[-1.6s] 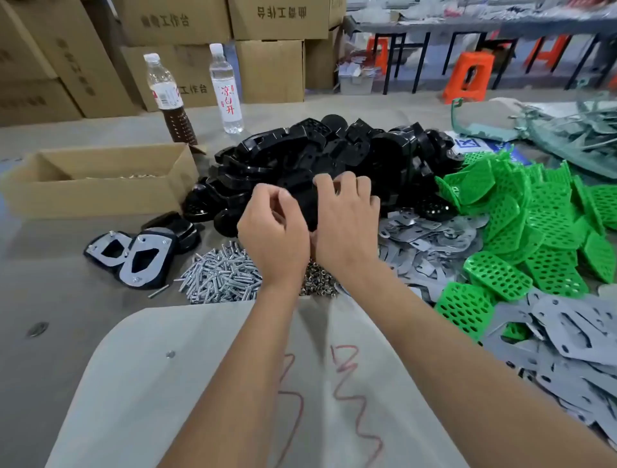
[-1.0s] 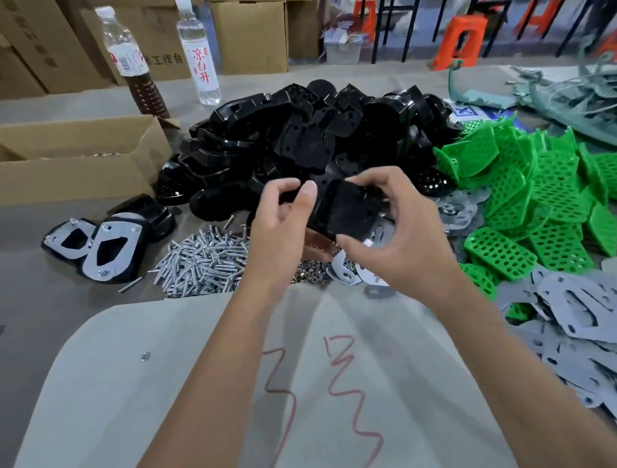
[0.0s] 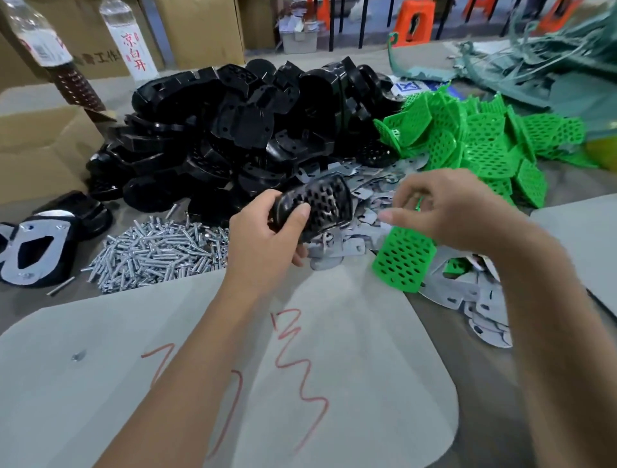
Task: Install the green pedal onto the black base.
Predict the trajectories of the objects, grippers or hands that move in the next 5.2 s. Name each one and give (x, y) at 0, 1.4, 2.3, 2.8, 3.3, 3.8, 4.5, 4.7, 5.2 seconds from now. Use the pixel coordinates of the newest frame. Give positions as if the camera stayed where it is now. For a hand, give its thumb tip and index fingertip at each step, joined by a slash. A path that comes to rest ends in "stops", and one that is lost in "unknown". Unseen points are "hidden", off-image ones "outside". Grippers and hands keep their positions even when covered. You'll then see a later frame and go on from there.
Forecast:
black plastic pedal base: (312, 206) (264, 188) (263, 203) (265, 205) (262, 206) (273, 206) (270, 207) (267, 209) (272, 206)
green perforated pedal plate: hidden (288, 228) (310, 189) (303, 192) (301, 197) (287, 207) stops
left hand: (301, 206)/(297, 218) (265, 206)/(275, 213) (239, 210)/(257, 187) (243, 208)/(259, 184) (243, 200)/(256, 169) (243, 198)/(263, 174) (267, 203)/(263, 189) (265, 205)/(263, 190) (268, 203)/(265, 185)
right hand: (376, 219)/(396, 214) (292, 237)/(280, 204) (304, 195)/(309, 142) (303, 189)/(326, 182) (300, 189)/(298, 170) (283, 192)/(267, 176) (276, 194)/(287, 174) (275, 198)/(289, 173) (280, 199)/(287, 184)

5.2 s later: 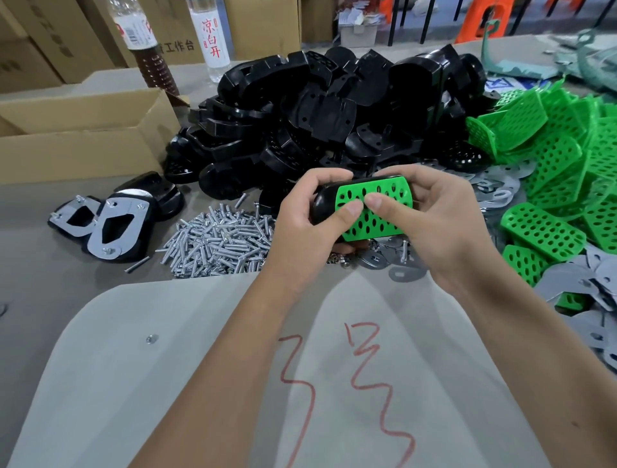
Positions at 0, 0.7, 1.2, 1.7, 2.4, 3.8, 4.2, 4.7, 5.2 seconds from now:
black plastic pedal base: (357, 206) (352, 204) (336, 203) (332, 199) (343, 207) (349, 179) (340, 178) (339, 192) (363, 202)
green perforated pedal plate: (374, 207) (364, 203) (348, 203) (343, 200) (355, 209) (359, 181) (348, 183) (344, 201) (365, 215)
left hand: (355, 203)/(352, 182) (351, 181)/(348, 191) (338, 179)/(335, 185) (331, 176)/(327, 184) (348, 189)/(341, 192) (353, 190)/(349, 191) (335, 185)/(340, 184) (336, 198)/(342, 189) (350, 183)/(370, 189)
right hand: (368, 199)/(376, 183) (388, 170)/(360, 198) (367, 200)/(349, 188) (361, 200)/(360, 155) (380, 183)/(359, 190) (379, 197)/(374, 186) (369, 203)/(365, 196) (381, 176)/(351, 199) (382, 171)/(403, 218)

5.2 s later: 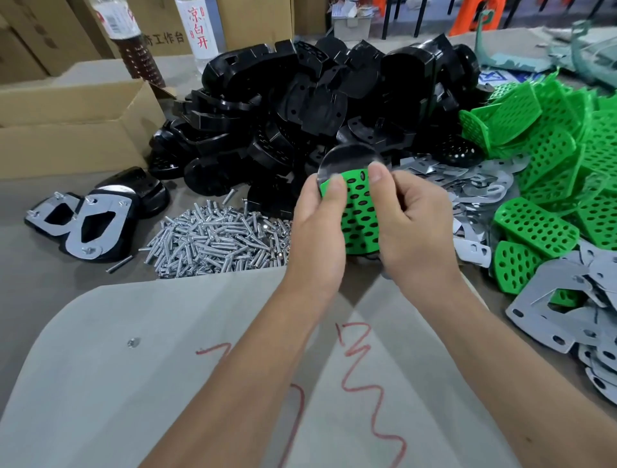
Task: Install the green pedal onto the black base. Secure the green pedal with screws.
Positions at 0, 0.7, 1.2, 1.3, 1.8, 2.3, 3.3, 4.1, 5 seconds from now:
black plastic pedal base: (353, 198) (352, 205) (357, 199) (356, 200) (358, 201) (364, 190) (317, 164) (186, 171) (317, 197)
green perforated pedal plate: (355, 211) (353, 218) (357, 212) (355, 212) (357, 212) (363, 201) (320, 173) (196, 179) (320, 208)
left hand: (339, 178)/(360, 184) (317, 158)/(359, 197) (326, 180)/(356, 187) (326, 177)/(358, 187) (334, 191)/(350, 192) (356, 219)/(359, 207) (324, 194)/(320, 185) (172, 148)/(161, 163) (312, 178)/(305, 178)
right hand: (372, 165)/(394, 214) (381, 164)/(375, 212) (386, 160)/(385, 205) (386, 160)/(388, 207) (387, 162)/(372, 202) (396, 160)/(375, 197) (363, 181)/(358, 180) (243, 221)/(249, 211) (369, 172)/(372, 164)

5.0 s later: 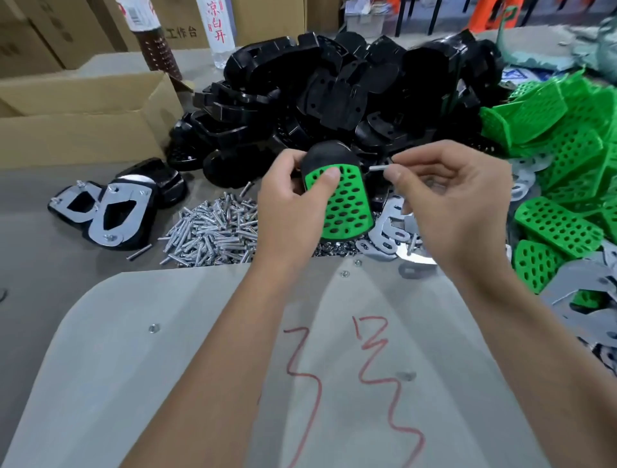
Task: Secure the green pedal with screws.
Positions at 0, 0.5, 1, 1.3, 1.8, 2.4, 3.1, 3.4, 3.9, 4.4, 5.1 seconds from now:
black plastic pedal base: (336, 191) (345, 195) (356, 196) (359, 191) (356, 174) (361, 172) (360, 185) (363, 189) (359, 183) (226, 162) (287, 160)
green perforated pedal plate: (339, 202) (348, 207) (359, 208) (366, 203) (362, 186) (367, 178) (362, 198) (366, 201) (361, 196) (237, 169) (295, 169)
silver screw: (380, 168) (371, 178) (374, 175) (378, 172) (384, 162) (382, 161) (374, 162) (336, 157) (277, 149) (223, 142) (289, 141)
left hand: (333, 172)/(325, 172) (336, 185)/(339, 173) (348, 184)/(351, 171) (356, 183)/(355, 170) (356, 180)/(351, 152) (360, 185)/(354, 155) (352, 182)/(348, 166) (357, 185)/(355, 164) (352, 179)/(351, 159) (219, 155)/(209, 149) (268, 155)/(277, 144)
right hand: (390, 166)/(394, 159) (380, 173)/(378, 165) (389, 168)/(384, 168) (391, 167)/(391, 172) (386, 168)/(388, 160) (398, 153)/(388, 189) (387, 147)/(378, 175) (381, 158)/(375, 176) (378, 156)/(377, 167) (282, 234)/(284, 233) (346, 187)/(349, 191)

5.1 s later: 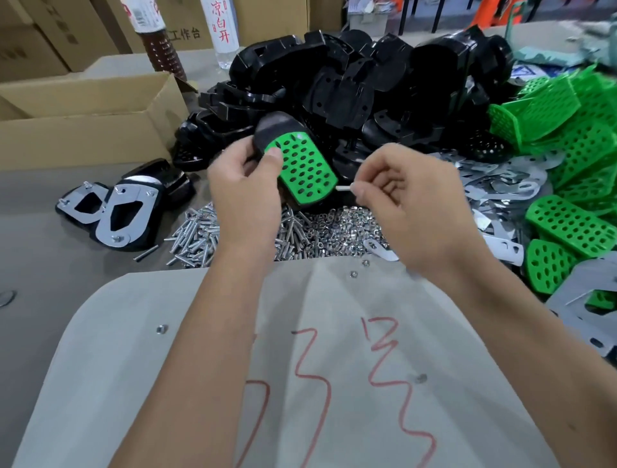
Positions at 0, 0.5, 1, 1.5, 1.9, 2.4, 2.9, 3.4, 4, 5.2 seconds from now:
black plastic pedal base: (294, 159) (371, 178) (370, 174) (385, 187) (325, 166) (272, 167) (258, 147) (320, 156) (324, 160) (330, 148)
green perforated pedal plate: (302, 168) (376, 189) (374, 192) (390, 201) (333, 173) (281, 173) (267, 153) (325, 168) (332, 171) (338, 156)
silver screw: (296, 140) (385, 157) (365, 151) (344, 146) (327, 142) (273, 144) (258, 122) (332, 133) (336, 138) (328, 120)
silver screw: (344, 188) (373, 172) (372, 172) (372, 174) (329, 165) (279, 155) (235, 145) (301, 149) (313, 152) (302, 150)
silver screw: hidden hidden hidden hidden hidden hidden (315, 204) (346, 194) (351, 197) hidden
left hand: (274, 154)/(284, 143) (361, 203)/(370, 158) (364, 207)/(369, 156) (372, 194)/(377, 171) (299, 149)/(314, 159) (247, 154)/(260, 158) (266, 164)/(239, 139) (318, 166)/(305, 134) (330, 170)/(315, 140) (328, 163)/(306, 141)
right hand: (354, 186)/(358, 190) (387, 170)/(385, 168) (389, 170)/(388, 173) (388, 150)/(410, 154) (398, 150)/(386, 169) (292, 241)/(308, 227) (328, 204)/(328, 210) (361, 190)/(354, 187) (365, 195)/(359, 199) (364, 174)/(375, 171)

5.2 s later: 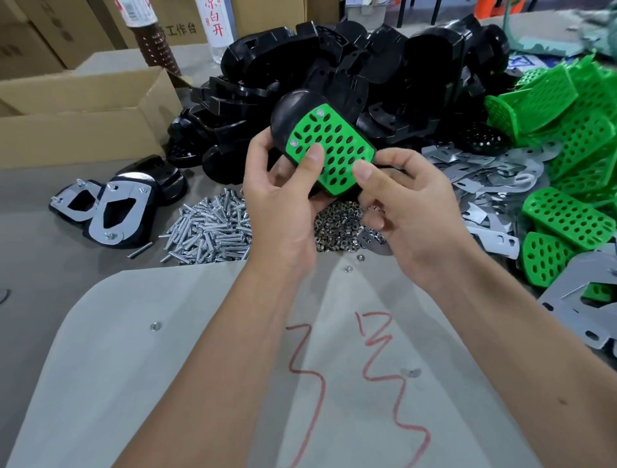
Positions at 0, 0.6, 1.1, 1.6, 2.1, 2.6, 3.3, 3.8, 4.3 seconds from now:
black plastic pedal base: (322, 142) (326, 152) (324, 159) (359, 152) (362, 156) (346, 148) (371, 144) (338, 138) (334, 171)
green perforated pedal plate: (331, 150) (334, 160) (332, 166) (366, 147) (372, 154) (356, 140) hidden hidden hidden
silver screw: (320, 113) (326, 124) hidden hidden hidden hidden hidden (320, 109) (309, 155)
silver screw: (294, 144) (299, 154) (309, 146) hidden hidden hidden hidden (303, 149) (344, 141)
silver screw: hidden hidden (359, 186) (382, 158) (379, 162) (368, 146) (372, 150) (375, 153) (357, 204)
left hand: (321, 157)/(298, 135) (325, 162)/(305, 140) (328, 152)/(311, 147) (364, 181)/(340, 136) (360, 180)/(356, 151) (352, 171)/(341, 146) (353, 159)/(355, 151) (320, 148)/(329, 145) (321, 164)/(333, 147)
right hand: (356, 167)/(368, 165) (360, 184)/(344, 167) (364, 179)/(365, 172) (393, 140)/(391, 170) (388, 149)/(403, 184) (385, 145)/(379, 153) (378, 165)/(388, 155) (370, 162)/(372, 170) (378, 220)/(407, 209)

